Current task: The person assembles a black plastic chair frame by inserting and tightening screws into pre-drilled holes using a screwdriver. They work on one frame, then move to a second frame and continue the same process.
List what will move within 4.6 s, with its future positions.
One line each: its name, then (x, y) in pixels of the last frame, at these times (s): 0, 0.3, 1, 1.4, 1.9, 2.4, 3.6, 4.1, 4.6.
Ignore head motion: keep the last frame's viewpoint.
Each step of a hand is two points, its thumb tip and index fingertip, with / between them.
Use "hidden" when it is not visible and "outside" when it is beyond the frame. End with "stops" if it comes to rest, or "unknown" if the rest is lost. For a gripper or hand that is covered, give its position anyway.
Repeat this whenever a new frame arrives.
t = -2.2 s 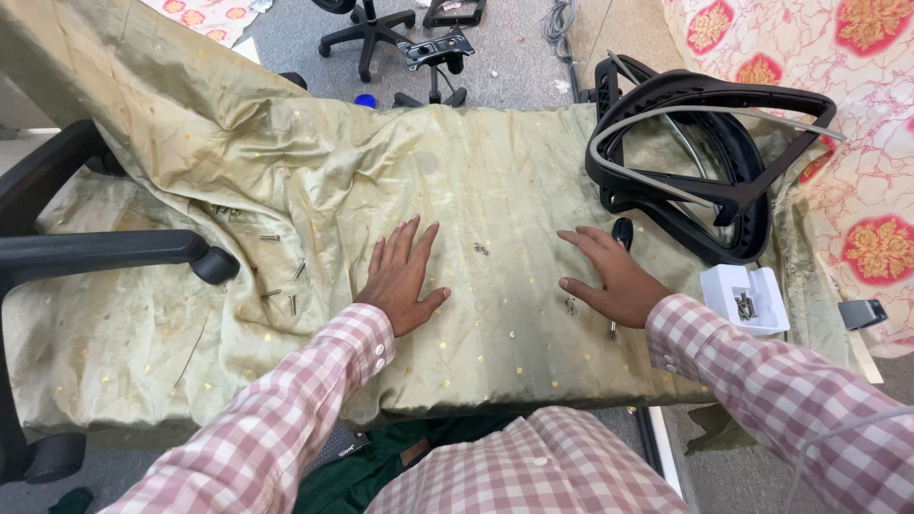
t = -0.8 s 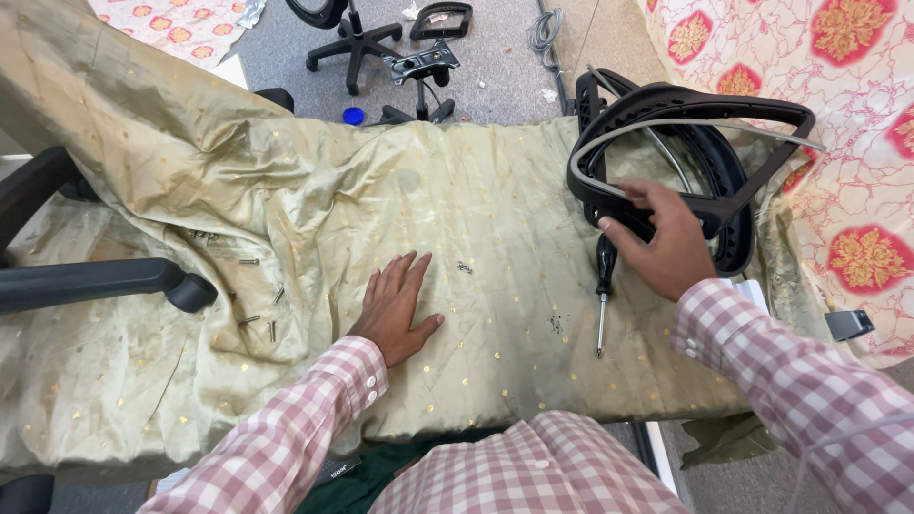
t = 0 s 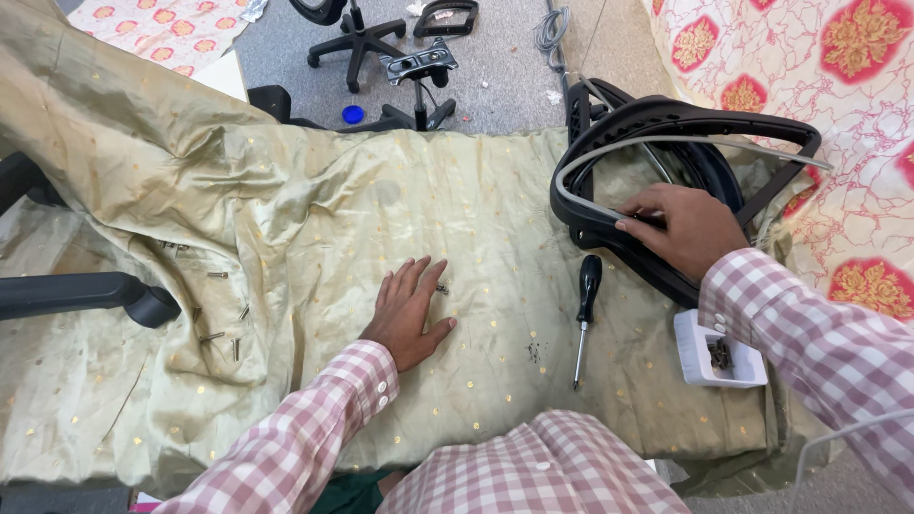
black plastic chair frame with grey trim: (654, 116) (645, 118) (645, 118) (645, 119) (683, 131) (690, 78) (440, 188) (437, 187) (431, 201)
left hand: (451, 322)/(439, 260) (451, 321)/(439, 260) (447, 317)/(435, 259) (453, 317)/(444, 262) (448, 321)/(444, 270) (435, 320)/(429, 268) (375, 227)/(406, 261) (428, 231)/(418, 257) (423, 233)/(423, 260)
right hand: (621, 226)/(624, 214) (648, 221)/(650, 210) (650, 225)/(655, 223) (619, 256)/(646, 230) (709, 194)/(702, 148) (751, 76)/(760, 58) (599, 226)/(546, 200) (610, 236)/(546, 215) (592, 230)/(548, 222)

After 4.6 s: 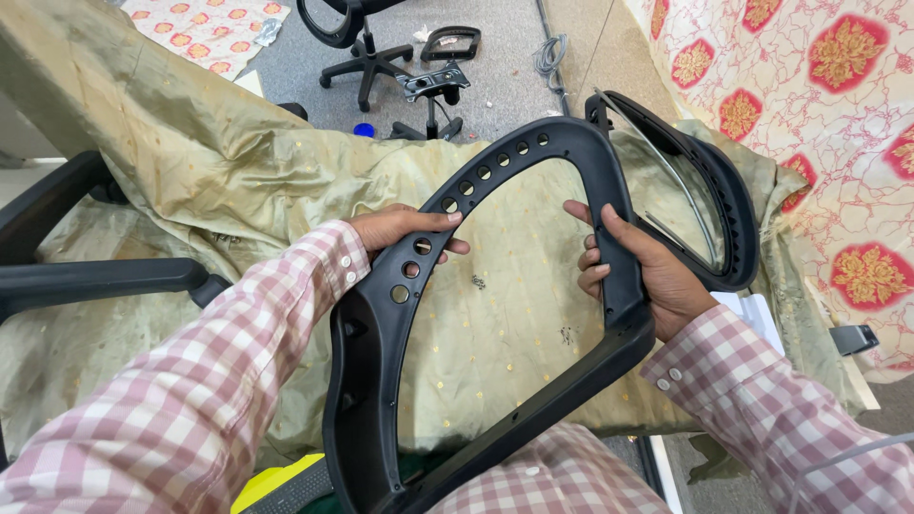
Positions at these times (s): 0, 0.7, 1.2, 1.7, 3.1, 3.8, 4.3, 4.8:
black plastic chair frame with grey trim: (464, 188) (476, 194) (478, 207) (416, 206) (422, 229) (413, 244) stops
black-handled screwdriver: (610, 290) (610, 290) (610, 290) (610, 290) (606, 292) (573, 283) (538, 292) (534, 292)
left hand: (457, 218)/(454, 245) (452, 241)/(438, 256) (409, 258)/(436, 268) (394, 259)/(407, 273) (420, 292)/(426, 286) (427, 304)/(423, 305) stops
right hand: (613, 208)/(569, 207) (597, 230)/(595, 255) (598, 249)/(597, 270) (629, 255)/(604, 264) (537, 320)/(536, 314) (533, 268)/(525, 275) (503, 288)/(513, 294) (518, 291)/(516, 285)

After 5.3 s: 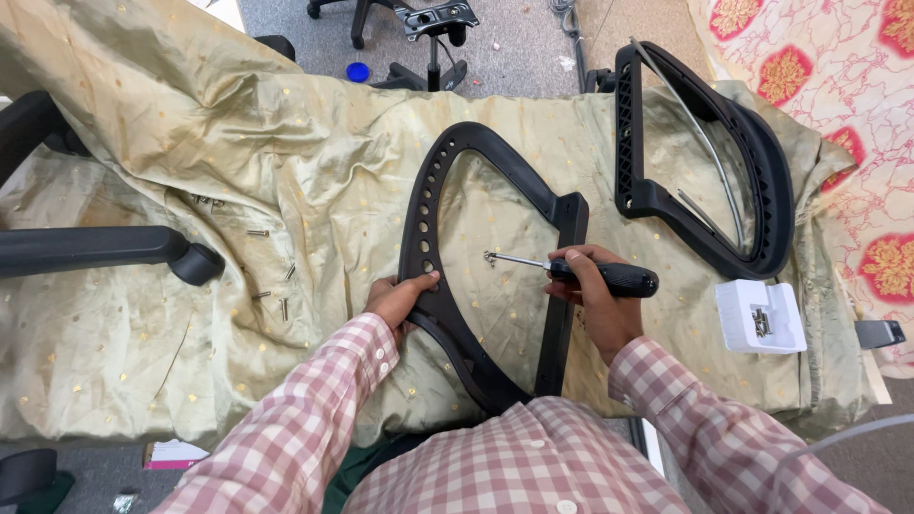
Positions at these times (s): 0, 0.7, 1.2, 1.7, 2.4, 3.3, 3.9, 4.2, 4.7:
black-handled screwdriver: (583, 273) (599, 269) (609, 267) (606, 270) (604, 270) (520, 262) (509, 264) (528, 262) (566, 268)
small metal screw: (488, 254) (495, 246) (509, 241) (502, 247) (498, 273) (446, 282) (443, 284) (456, 283) (470, 249)
left hand: (435, 275)/(431, 283) (501, 257)/(501, 244) (498, 253)/(504, 247) (501, 257)/(503, 248) (493, 278)/(496, 269) (451, 293)/(451, 280) (438, 299)/(450, 281) (426, 279)/(402, 240) (416, 262)/(414, 268)
right hand: (575, 254)/(554, 261) (594, 249)/(568, 253) (605, 246)/(580, 251) (599, 248)/(572, 255) (590, 251)/(605, 273) (524, 275)/(536, 248) (510, 280)/(521, 250) (537, 273)/(547, 251) (607, 267)/(584, 278)

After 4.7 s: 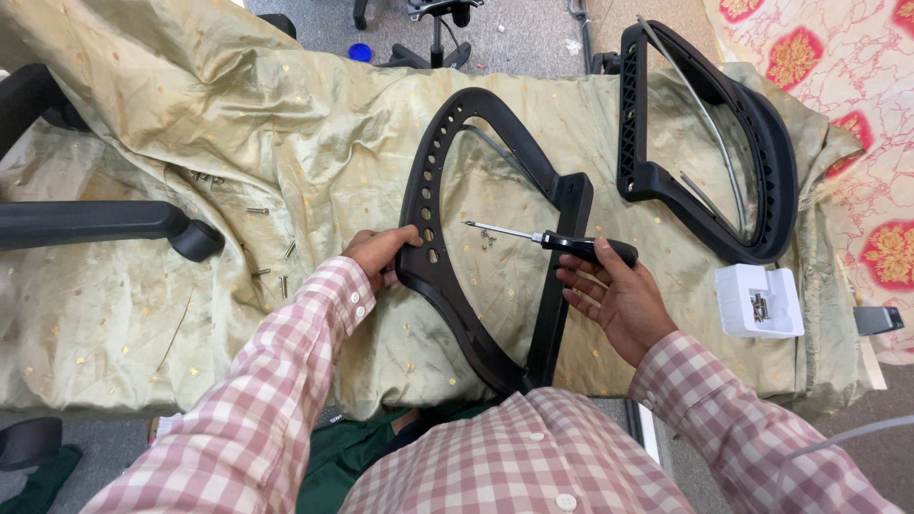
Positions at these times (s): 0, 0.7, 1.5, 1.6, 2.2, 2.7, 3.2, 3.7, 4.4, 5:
black-handled screwdriver: (564, 243) (548, 255) (533, 264) (533, 265) (531, 252) (496, 220) (482, 217) (468, 204) (480, 217) (478, 210)
small metal screw: (468, 223) (457, 231) (449, 256) (448, 255) (445, 254) (439, 257) stops
left hand: (415, 238)/(414, 245) (435, 255)/(442, 244) (440, 262)/(428, 261) (440, 262)/(429, 261) (436, 255)/(429, 261) (437, 255)/(429, 260) (436, 255)/(428, 261) (435, 256)/(427, 260) (436, 254)/(428, 259) (433, 245)/(432, 254)
right hand: (605, 240)/(581, 253) (590, 251)/(564, 262) (565, 260)/(561, 262) (565, 261)/(560, 262) (551, 251)/(555, 245) (488, 226)/(515, 200) (510, 201)/(476, 158) (491, 174)/(484, 154) (495, 197)/(511, 188) (497, 201)/(507, 177)

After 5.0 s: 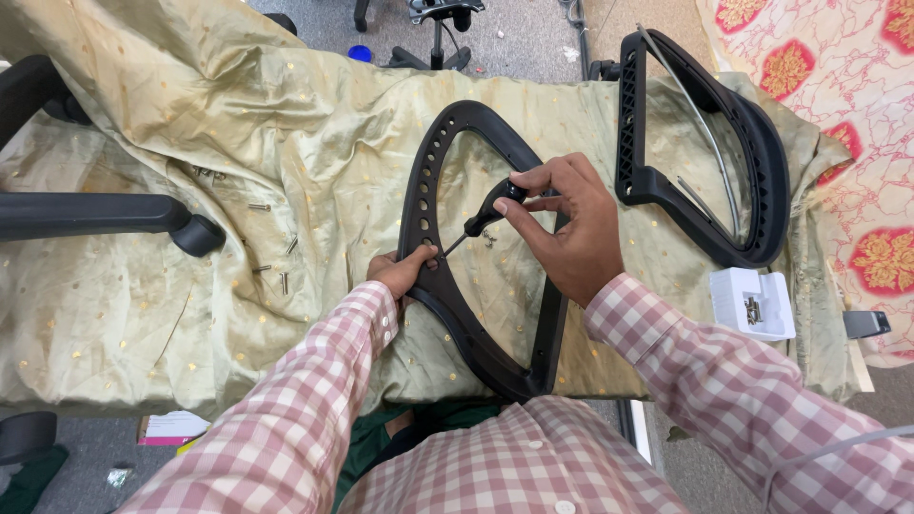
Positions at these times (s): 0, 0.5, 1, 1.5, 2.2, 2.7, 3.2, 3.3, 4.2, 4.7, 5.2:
right hand: (504, 205)/(515, 182) (500, 205)/(515, 188) (497, 209)/(512, 193) (495, 204)/(512, 189) (503, 210)/(515, 188) (505, 208)/(513, 188) (505, 210)/(517, 186) (507, 209)/(516, 183) (500, 205)/(521, 188) (493, 200)/(510, 178) (479, 208)/(518, 196)

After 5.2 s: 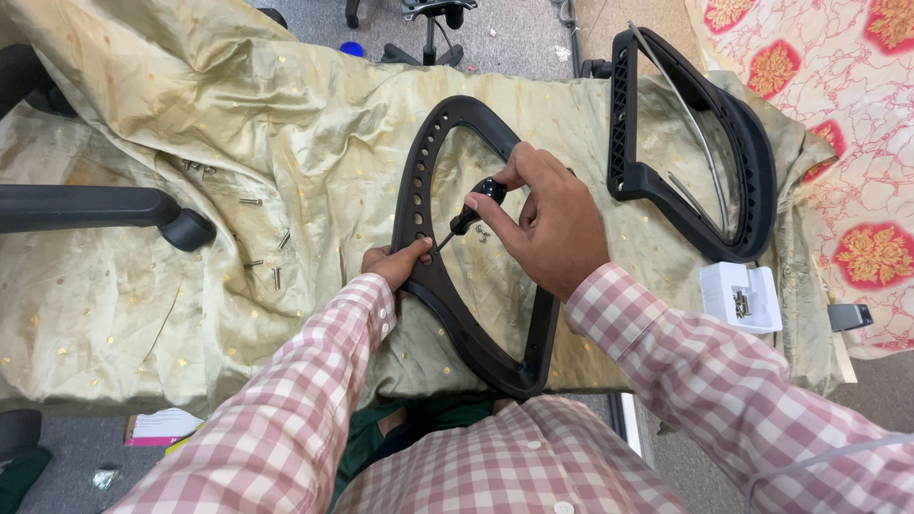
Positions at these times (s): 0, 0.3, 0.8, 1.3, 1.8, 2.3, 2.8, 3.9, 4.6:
black plastic chair frame with grey trim: (414, 201) (413, 200) (413, 200) (413, 200) (412, 201) (412, 200) (412, 200) (419, 180) (419, 180)
black-handled screwdriver: (468, 216) (465, 213) (470, 210) (470, 209) (471, 212) (482, 216) (555, 216) (570, 207) (580, 225)
left hand: (429, 242)/(424, 258) (429, 240)/(424, 255) (428, 241)/(421, 256) (429, 240)/(424, 254) (428, 242)/(422, 258) (427, 242)/(423, 257) (427, 242)/(423, 252) (480, 252)/(458, 215) (470, 226)/(477, 216)
right hand: (470, 198)/(508, 185) (485, 191)/(495, 177) (484, 193)/(487, 170) (476, 202)/(491, 173) (476, 208)/(504, 184) (499, 208)/(520, 170) (583, 204)/(586, 187) (623, 182)/(615, 182) (635, 208)/(625, 213)

